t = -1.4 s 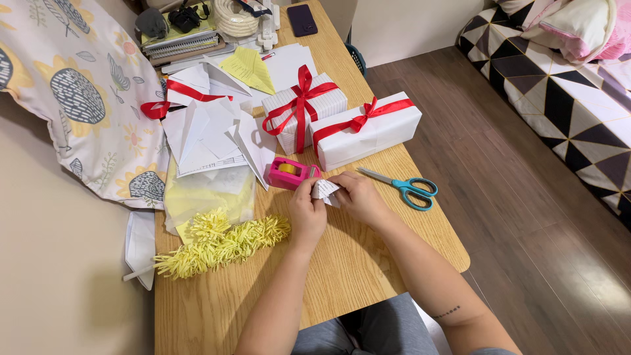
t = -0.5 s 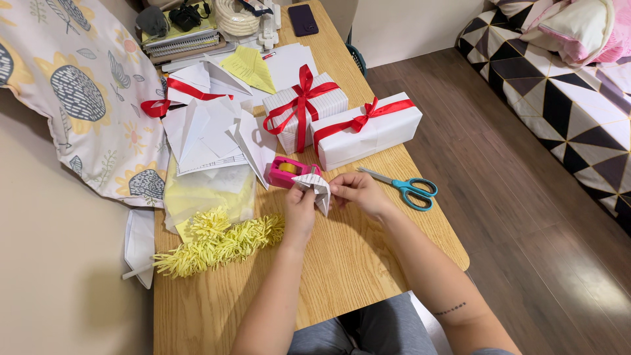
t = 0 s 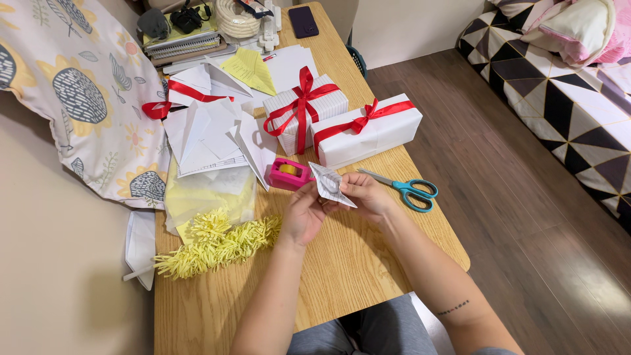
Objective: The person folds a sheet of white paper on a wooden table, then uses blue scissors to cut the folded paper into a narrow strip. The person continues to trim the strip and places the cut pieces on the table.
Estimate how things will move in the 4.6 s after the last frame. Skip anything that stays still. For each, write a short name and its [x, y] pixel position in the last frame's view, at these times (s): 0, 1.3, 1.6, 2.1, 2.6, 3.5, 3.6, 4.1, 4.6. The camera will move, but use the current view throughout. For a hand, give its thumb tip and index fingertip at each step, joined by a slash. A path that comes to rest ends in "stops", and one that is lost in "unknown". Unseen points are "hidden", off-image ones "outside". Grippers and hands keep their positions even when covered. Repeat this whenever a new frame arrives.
small folded paper boat: [330, 185] [326, 183] [321, 179] [315, 171] [310, 184] [364, 159] [377, 153] [383, 160] [388, 168]
left hand: [314, 186]/[325, 181] [310, 182]/[314, 181] [305, 181]/[309, 177] [297, 180]/[306, 173] [298, 185]/[299, 172] [292, 176]/[296, 169] [294, 177]/[299, 170] [267, 180]/[268, 170] [229, 188]/[223, 176]
right hand: [342, 184]/[340, 187] [344, 173]/[336, 172] [336, 196]/[339, 180] [336, 187]/[338, 183] [332, 196]/[332, 190] [388, 165]/[384, 159] [403, 161]/[399, 156] [411, 160]/[401, 148] [321, 199]/[315, 191]

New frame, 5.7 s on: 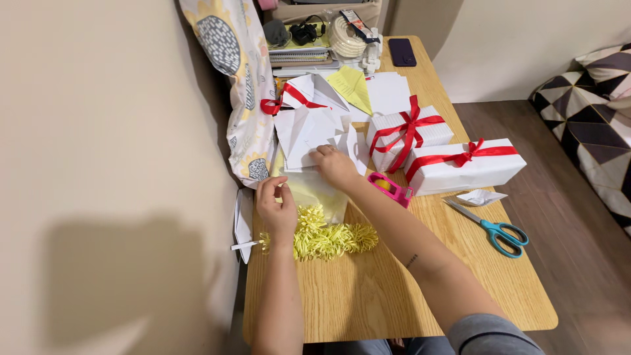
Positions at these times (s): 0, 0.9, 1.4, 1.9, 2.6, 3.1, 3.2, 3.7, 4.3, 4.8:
folded white card with handwriting: hidden hidden [316, 160] [312, 155] [317, 150] [307, 144] [302, 132] [339, 177] [433, 220] [464, 218]
white creased sheet with printed grid: [304, 148] [304, 123] [297, 147] stops
left hand: [285, 186]/[285, 179] [283, 186]/[283, 178] [274, 187]/[273, 180] [275, 187]/[276, 181] [281, 188]/[280, 182] [282, 188]/[283, 183] [283, 189]/[283, 182] [317, 187]/[307, 171] [413, 228]/[404, 203] [441, 234]/[437, 202]
right hand: [319, 166]/[313, 155] [319, 143]/[319, 138] [319, 177]/[316, 165] [316, 171]/[307, 165] [332, 142]/[327, 139] [326, 154]/[325, 152] [330, 136]/[329, 134] [385, 169]/[379, 163] [467, 225]/[471, 203] [484, 239]/[492, 236]

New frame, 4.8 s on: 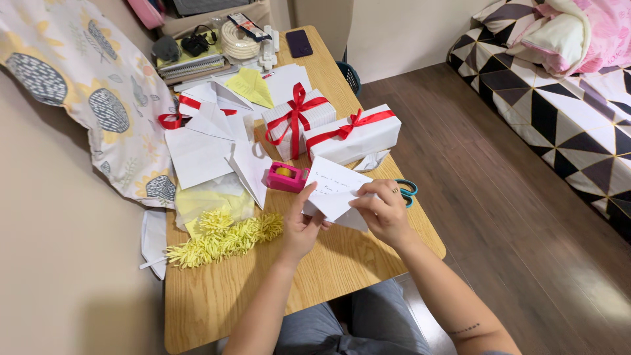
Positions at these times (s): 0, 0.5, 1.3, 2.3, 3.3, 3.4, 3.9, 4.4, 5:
folded white card with handwriting: [337, 191] [335, 191] [278, 192] [206, 179] [307, 209] [312, 210] [252, 275] [237, 244] [224, 229]
yellow fringed paper flower on a stem: [225, 244] [225, 244] [225, 244] [235, 242] [290, 249] [276, 250] stops
translucent plastic bag with yellow paper: [213, 199] [213, 199] [213, 199] [213, 199] [213, 199] [213, 199] [233, 212] [221, 202] [208, 186]
left hand: [325, 210]/[316, 183] [313, 215]/[313, 194] [247, 213]/[227, 190] [202, 226]/[202, 208] [306, 249]/[282, 215] [284, 244]/[269, 227] [215, 219]/[221, 199] [203, 193]/[208, 192] [205, 188]/[225, 161]
right hand: [356, 206]/[354, 202] [363, 202]/[362, 193] [318, 191]/[324, 165] [262, 164]/[249, 155] [332, 183]/[322, 166] [339, 183]/[331, 161] [298, 241]/[279, 237] [290, 239]/[277, 225] [286, 242]/[270, 219]

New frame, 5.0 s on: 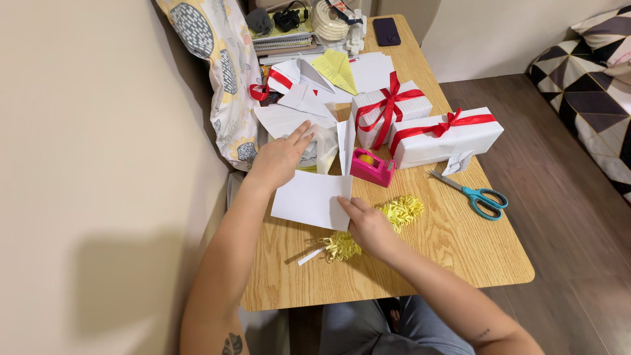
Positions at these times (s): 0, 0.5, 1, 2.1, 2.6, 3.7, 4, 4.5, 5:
folded white card with handwriting: [312, 199] [312, 189] [302, 181] [299, 177] [283, 175] [283, 175] hidden hidden hidden
translucent plastic bag with yellow paper: [315, 153] [315, 155] [306, 160] [304, 167] [283, 180] stops
white creased sheet with printed grid: [287, 119] [287, 119] [287, 119] [287, 119] [297, 130] [249, 116] [277, 144] [286, 150] [283, 149]
white paper airplane: [345, 146] [345, 146] [345, 146] [345, 146] [343, 156] [317, 138] [320, 139] hidden hidden
left hand: [287, 157]/[310, 133] [287, 161]/[315, 138] [281, 172]/[315, 144] [270, 180]/[289, 176] [272, 161]/[277, 154] [240, 144]/[238, 124] [269, 171]/[274, 154] [300, 191]/[295, 177] [295, 192]/[294, 176]
right hand: [354, 224]/[341, 199] [341, 207]/[331, 184] [301, 201]/[298, 183] [295, 204]/[291, 176] [343, 145]/[344, 125] [310, 159]/[318, 156] [308, 181]/[304, 168] [323, 153]/[321, 144] [313, 157]/[314, 146]

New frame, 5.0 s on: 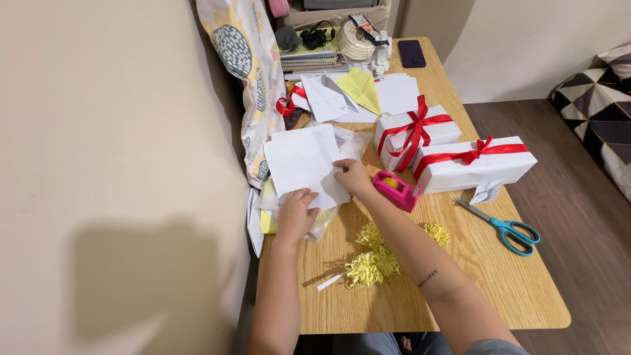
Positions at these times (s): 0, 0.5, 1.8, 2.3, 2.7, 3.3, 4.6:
white creased sheet with printed grid: [307, 166] [306, 165] [312, 161] [330, 154] [333, 157] [414, 99] [504, 190]
white folded sheet with printed table: hidden hidden hidden hidden hidden [336, 168] [345, 179]
left hand: [317, 210]/[316, 194] [317, 210]/[317, 195] [286, 192]/[282, 183] [316, 199]/[297, 177] [323, 204]/[305, 184] [327, 203]/[311, 183] [283, 181]/[287, 170]
right hand: [334, 174]/[335, 163] [333, 173]/[336, 162] [343, 139]/[342, 143] [357, 133]/[354, 138] [356, 137]/[357, 142] [447, 91]/[442, 95] [605, 148]/[602, 146]

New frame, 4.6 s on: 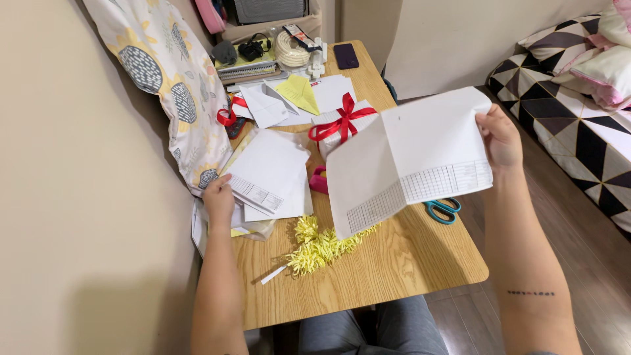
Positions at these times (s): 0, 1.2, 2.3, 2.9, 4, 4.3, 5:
yellow fringed paper flower on a stem: [327, 248] [318, 236] [240, 173] stops
small yellow paper pom-pom: [307, 229] [301, 217] [288, 177] [295, 171] stops
white creased sheet with printed grid: [406, 163] [409, 178] [392, 207] [380, 212] [368, 191] [367, 175] [356, 187]
white folded sheet with printed table: [264, 172] [282, 161] stops
left hand: [227, 185]/[231, 175] [290, 262]/[289, 215] [288, 190]/[292, 177] [397, 270]/[397, 220] [323, 200]/[322, 185] [297, 182]/[289, 164] [282, 228]/[288, 222]
right hand: [479, 114]/[477, 113] [475, 150]/[470, 141] [454, 175]/[448, 169] [430, 183]/[428, 166] [437, 164]/[445, 131] [444, 152]/[450, 141] [439, 196]/[435, 191]

